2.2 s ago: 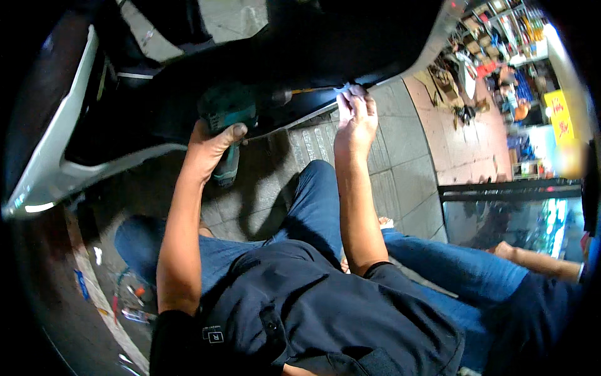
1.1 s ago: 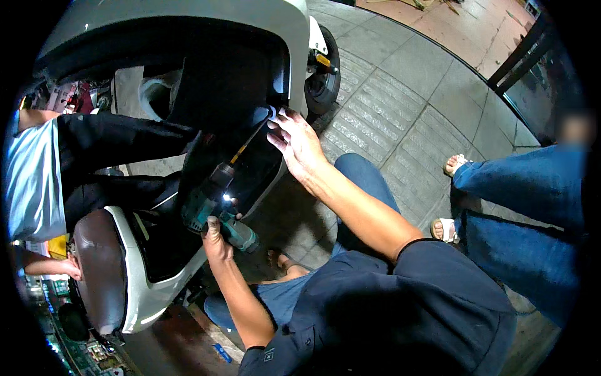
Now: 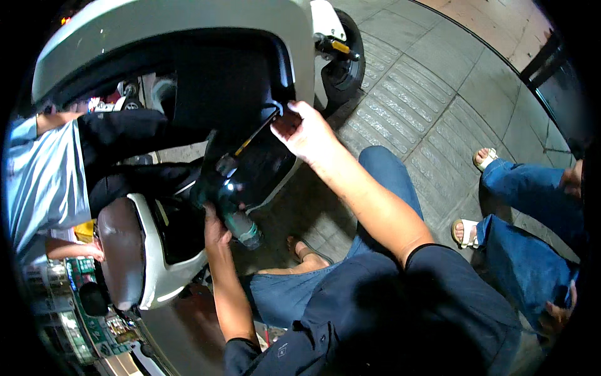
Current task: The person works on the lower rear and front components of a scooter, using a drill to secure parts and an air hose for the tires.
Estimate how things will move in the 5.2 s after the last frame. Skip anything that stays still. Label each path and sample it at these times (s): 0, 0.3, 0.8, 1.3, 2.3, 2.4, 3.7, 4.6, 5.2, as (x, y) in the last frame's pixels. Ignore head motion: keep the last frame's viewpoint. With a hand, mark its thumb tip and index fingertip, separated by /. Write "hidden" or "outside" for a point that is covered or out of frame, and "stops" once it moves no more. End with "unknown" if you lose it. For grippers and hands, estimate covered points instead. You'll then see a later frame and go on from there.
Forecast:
teal cordless drill: (220, 191) (222, 192) (220, 186) (219, 187) (225, 187) (225, 187) (239, 315) (378, 317) hidden
left hand: (207, 201)/(223, 183) (208, 200)/(226, 182) (209, 200)/(227, 180) (211, 201)/(227, 182) (213, 198)/(229, 183) (211, 198)/(229, 184) (248, 319)/(243, 321) (356, 333)/(364, 330) (245, 316)/(244, 322)
right hand: (289, 103)/(286, 105) (297, 101)/(292, 103) (302, 99)/(297, 102) (299, 102)/(295, 104) (300, 100)/(296, 104) (301, 99)/(296, 102) (306, 98)/(324, 73) (288, 126)/(295, 125) (106, 240)/(102, 232)

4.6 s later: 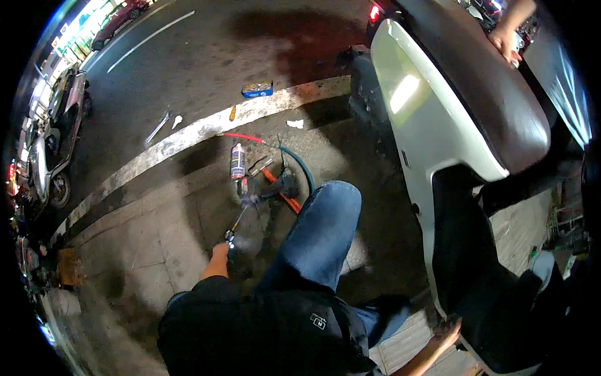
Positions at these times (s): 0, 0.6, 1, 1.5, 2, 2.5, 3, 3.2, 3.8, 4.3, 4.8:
teal cordless drill: (231, 252) hidden hidden hidden hidden (305, 251) (305, 251) (305, 251) (305, 251) hidden hidden
blue tray of screws: (257, 89) (257, 89) (266, 90) (309, 134) (359, 233) stops
left hand: (226, 236)/(225, 243) (283, 112)/(275, 106) (285, 104)/(278, 102) (319, 157)/(319, 155) (334, 206)/(334, 207) (399, 171)/(401, 158) (374, 229)/(379, 215) (383, 230)/(395, 218) (382, 230)/(390, 216) (402, 236)/(405, 222) (444, 312)/(450, 304)
right hand: (466, 318)/(461, 315) (529, 96)/(532, 92) (520, 77)/(525, 79) (500, 58)/(509, 69) unknown

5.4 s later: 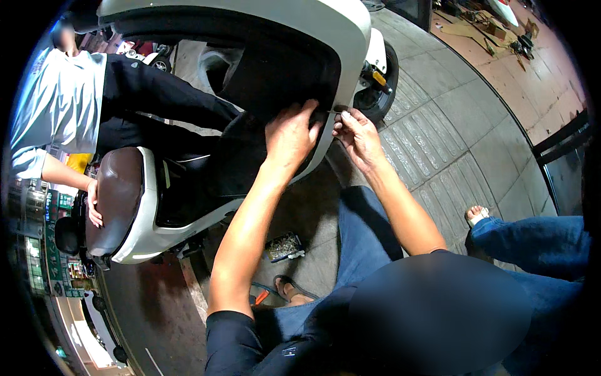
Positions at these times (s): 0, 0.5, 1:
left hand: (317, 124)/(314, 103) (324, 114)/(322, 101) (333, 115)/(328, 108)
right hand: (346, 113)/(339, 111) (351, 102)/(342, 106) (357, 102)/(349, 107)

